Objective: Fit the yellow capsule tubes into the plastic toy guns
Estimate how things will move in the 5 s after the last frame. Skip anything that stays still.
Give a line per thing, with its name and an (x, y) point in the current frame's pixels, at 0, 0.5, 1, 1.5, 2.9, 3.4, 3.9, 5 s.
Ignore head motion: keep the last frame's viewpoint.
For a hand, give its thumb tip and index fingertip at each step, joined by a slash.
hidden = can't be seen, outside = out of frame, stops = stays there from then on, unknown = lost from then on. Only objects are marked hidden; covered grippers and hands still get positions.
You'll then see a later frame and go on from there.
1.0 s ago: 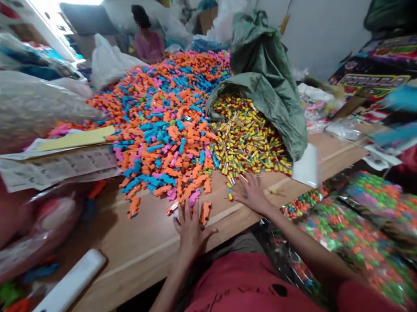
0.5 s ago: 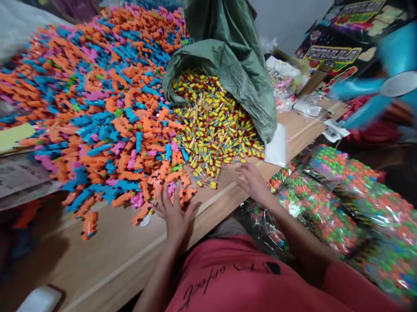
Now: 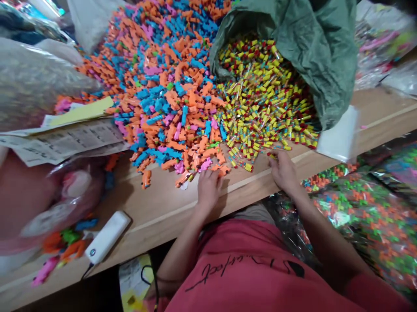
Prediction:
orange toy gun: hidden (218, 176) (199, 187) (195, 195) (197, 217) (178, 219) (138, 209) (132, 211)
yellow capsule tube: (272, 156) (229, 180) (212, 186) (208, 193) (207, 208) (190, 209) (151, 196) (141, 199)
left hand: (222, 177)/(221, 174) (220, 182)/(222, 179) (207, 185)/(206, 178) (207, 194)/(205, 187) (204, 221)/(206, 214) (188, 220)/(187, 213) (150, 202)/(136, 198) (172, 181)/(174, 179)
right hand: (270, 160)/(267, 154) (229, 181)/(227, 176) (217, 186)/(211, 182) (212, 194)/(207, 188) (213, 210)/(205, 212) (200, 209)/(191, 206) (188, 206)/(183, 204) (194, 184)/(187, 186)

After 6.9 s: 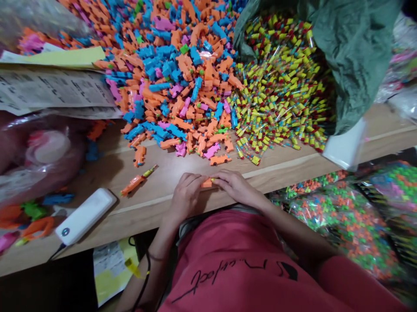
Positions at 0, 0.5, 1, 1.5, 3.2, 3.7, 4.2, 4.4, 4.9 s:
orange toy gun: (207, 183) (148, 181) stops
yellow capsule tube: (214, 182) (149, 165) stops
orange toy gun: (220, 159) (222, 162) (208, 165) (202, 168) (153, 152) stops
yellow capsule tube: hidden hidden (229, 165) (223, 166) hidden (171, 157) stops
pink toy gun: (212, 151) (212, 151) (212, 151) (212, 151) (212, 151) (212, 151) (212, 151) (215, 146) (207, 160)
yellow capsule tube: hidden hidden hidden hidden hidden hidden (242, 163) (240, 150) (224, 164)
left hand: (198, 184)/(207, 178) (214, 167)/(217, 160) (212, 167)/(208, 156) (211, 168)/(203, 163) (197, 161)/(197, 149) (244, 163)/(246, 161) (210, 154)/(210, 151) (211, 154)/(211, 150) (215, 164)/(210, 159)
right hand: (216, 180)/(209, 178) (238, 159)/(234, 160) (228, 168)/(223, 165) (221, 170)/(217, 166) (261, 149)/(258, 149) (264, 152)/(262, 146) (244, 168)/(239, 168) (240, 152)/(235, 151) (226, 167)/(218, 160)

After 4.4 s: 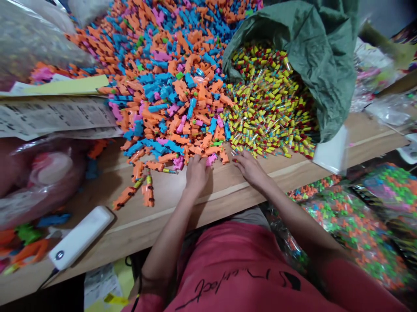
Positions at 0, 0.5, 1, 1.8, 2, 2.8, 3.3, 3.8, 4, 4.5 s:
pink toy gun: (212, 159) (204, 173) (204, 176) (208, 176) (207, 178) (107, 185) stops
yellow capsule tube: (235, 161) (221, 175) (218, 177) (222, 177) (222, 178) (125, 184) stops
orange toy gun: hidden hidden hidden hidden hidden (199, 155) (201, 165) (208, 174) (212, 175) (215, 179)
yellow capsule tube: hidden hidden hidden hidden hidden hidden hidden (225, 169) (221, 173) (222, 178)
left hand: (208, 166)/(209, 162) (212, 176)/(207, 171) (211, 178)/(206, 175) (218, 180)/(209, 175) (219, 182)/(210, 176) (199, 160)/(197, 157) (201, 173)/(199, 166) (210, 177)/(211, 171) (212, 178)/(214, 171) (207, 182)/(215, 174)
right hand: (236, 163)/(231, 162) (222, 178)/(214, 172) (219, 181)/(214, 175) (223, 176)/(218, 177) (220, 178)/(216, 180) (239, 165)/(228, 164) (229, 164)/(223, 167) (224, 172)/(219, 170) (220, 176)/(212, 172) (220, 180)/(214, 177)

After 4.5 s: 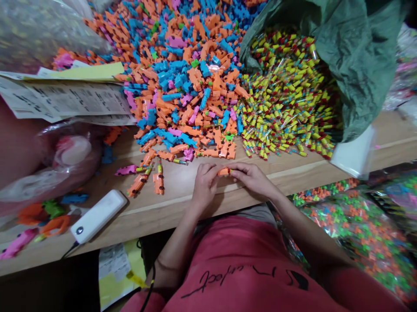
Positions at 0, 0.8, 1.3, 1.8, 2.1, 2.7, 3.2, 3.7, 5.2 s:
orange toy gun: (223, 172) (209, 177) (106, 185) stops
yellow capsule tube: (231, 172) (220, 175) (122, 181) stops
orange toy gun: hidden hidden hidden (213, 163) (219, 167) (223, 173) (196, 169) (94, 180) (94, 180)
yellow capsule tube: hidden hidden hidden (235, 162) (230, 164) (231, 172) (208, 164) (114, 176) (114, 176)
orange toy gun: hidden hidden hidden (216, 152) (216, 152) (216, 152) (216, 152) (219, 153) (223, 172)
yellow capsule tube: hidden hidden hidden hidden hidden hidden hidden (242, 150) (232, 170)
left hand: (217, 174)/(225, 166) (199, 181)/(210, 172) (210, 158)/(216, 150) (209, 165)/(215, 160) (222, 171)/(221, 164) (213, 175)/(224, 167) (189, 174)/(197, 166) (212, 161)/(223, 152) (214, 176)/(223, 168)
right hand: (230, 172)/(223, 170) (228, 175)/(223, 174) (246, 163)/(240, 166) (236, 165)/(233, 163) (230, 167)/(223, 164) (231, 172)/(223, 169) (236, 165)/(230, 161) (243, 151)/(241, 151) (226, 173)/(220, 168)

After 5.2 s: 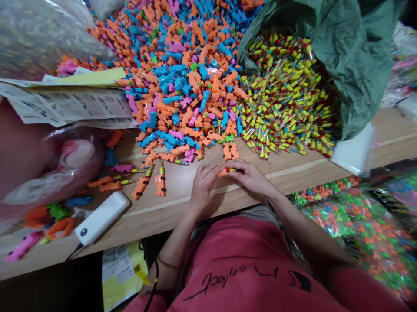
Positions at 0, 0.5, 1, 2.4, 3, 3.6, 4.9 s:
orange toy gun: (223, 172) (224, 175) (120, 178) stops
yellow capsule tube: (233, 170) (230, 172) hidden (136, 173) stops
orange toy gun: hidden hidden hidden (213, 166) (213, 169) hidden (136, 180)
yellow capsule tube: hidden hidden (252, 146) (226, 164) (227, 168) hidden (152, 173)
orange toy gun: (227, 152) (227, 152) (227, 152) (227, 152) (227, 152) (227, 152) (225, 166)
yellow capsule tube: hidden hidden hidden hidden hidden (244, 148) (234, 166)
left hand: (215, 176)/(224, 168) (217, 180)/(228, 173) (163, 160)/(161, 149) (218, 165)/(209, 164) (220, 169)/(211, 166) unknown
right hand: (227, 173)/(220, 168) (227, 175)/(220, 175) (256, 147)/(254, 144) (226, 167)/(221, 163) (228, 168)/(223, 169) (244, 149)/(239, 149) (232, 170)/(228, 164)

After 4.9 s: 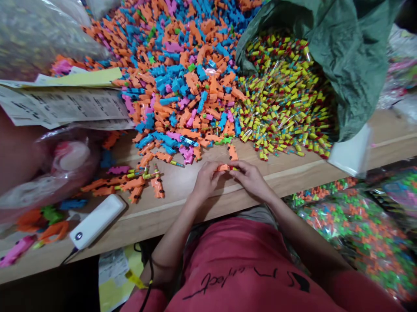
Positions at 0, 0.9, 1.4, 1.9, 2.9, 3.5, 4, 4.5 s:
orange toy gun: (223, 167) (226, 173) (228, 174) (143, 170) (127, 175) stops
yellow capsule tube: (233, 168) (234, 172) (236, 173) (156, 161) (145, 164) (145, 164) (145, 164) hidden
orange toy gun: hidden hidden hidden hidden (221, 163) (225, 170) (207, 173) (132, 171)
yellow capsule tube: hidden hidden hidden (264, 156) (231, 161) (234, 170) (220, 171) (146, 163)
left hand: (225, 171)/(225, 168) (223, 175)/(229, 170) (224, 176)/(230, 170) (156, 166)/(152, 156) (218, 169)/(220, 162) (216, 174)/(225, 168) (197, 178)/(204, 171) (230, 158)/(239, 150)
right hand: (230, 172)/(227, 166) (230, 174)/(224, 171) (232, 175)/(225, 173) (263, 157)/(256, 155) (231, 164)/(226, 161) (229, 174)/(225, 169) (232, 175)/(228, 170) (249, 151)/(246, 149)

